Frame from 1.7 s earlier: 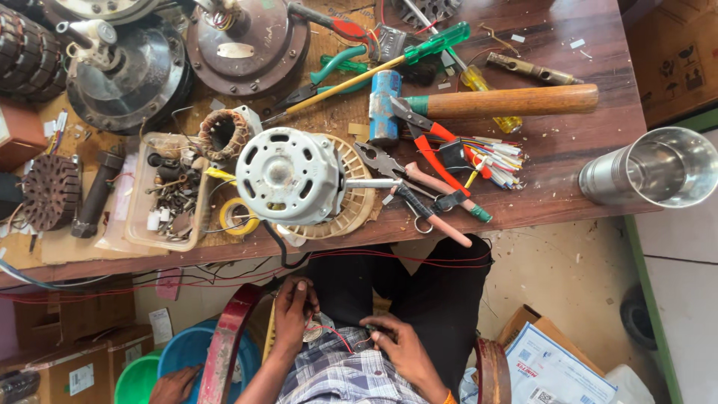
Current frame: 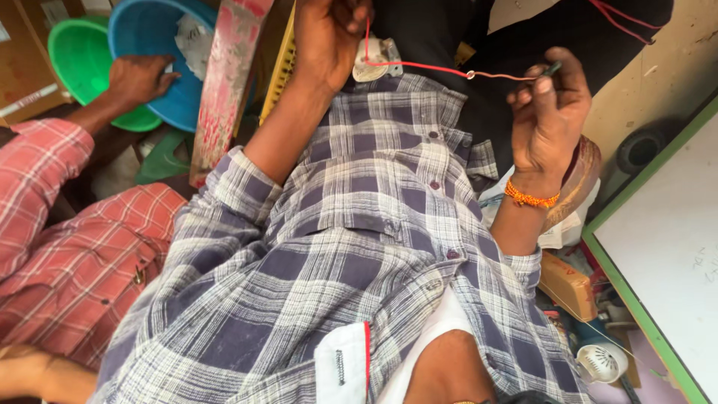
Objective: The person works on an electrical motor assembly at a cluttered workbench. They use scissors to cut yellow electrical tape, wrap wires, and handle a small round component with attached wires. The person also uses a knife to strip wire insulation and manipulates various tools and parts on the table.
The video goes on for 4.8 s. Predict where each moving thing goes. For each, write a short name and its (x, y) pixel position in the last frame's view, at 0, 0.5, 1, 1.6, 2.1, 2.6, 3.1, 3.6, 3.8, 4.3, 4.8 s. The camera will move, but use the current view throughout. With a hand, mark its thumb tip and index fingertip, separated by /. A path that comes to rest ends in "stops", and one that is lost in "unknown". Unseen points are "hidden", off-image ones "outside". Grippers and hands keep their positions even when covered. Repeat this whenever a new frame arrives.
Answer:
small round component with red wires: (374, 59) (373, 58) (376, 52) (378, 48) (379, 52) (373, 39) (376, 40) (381, 36) (381, 41) (377, 41) (374, 37)
right hand: (541, 79)/(554, 54) (550, 77)/(557, 75) (538, 79)/(555, 59) (541, 67)/(547, 51) (531, 54)/(531, 38) (528, 50)/(527, 35) (502, 64)/(505, 45) (508, 62)/(512, 41) (511, 59)/(515, 38) (500, 66)/(504, 44) (499, 58)/(505, 32)

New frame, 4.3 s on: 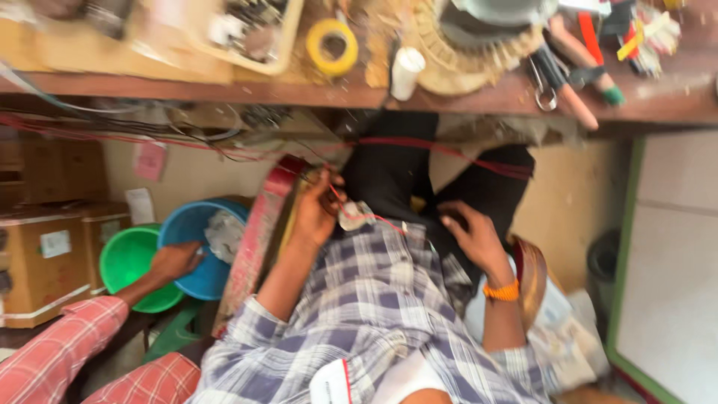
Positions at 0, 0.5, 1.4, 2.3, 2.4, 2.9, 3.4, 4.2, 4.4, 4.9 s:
left hand: (325, 158)/(334, 156) (322, 153)/(332, 149) (321, 159)/(330, 157) (318, 162)/(327, 160) (319, 162)/(328, 161) (326, 164)/(333, 167) (325, 169)/(337, 169) (326, 180)/(338, 179) stops
right hand: (442, 218)/(441, 205) (440, 213)/(439, 198) (433, 217)/(431, 205) (437, 219)/(434, 208) (438, 219)/(434, 208) (445, 214)/(443, 199) outside outside (662, 401)/(653, 385) outside

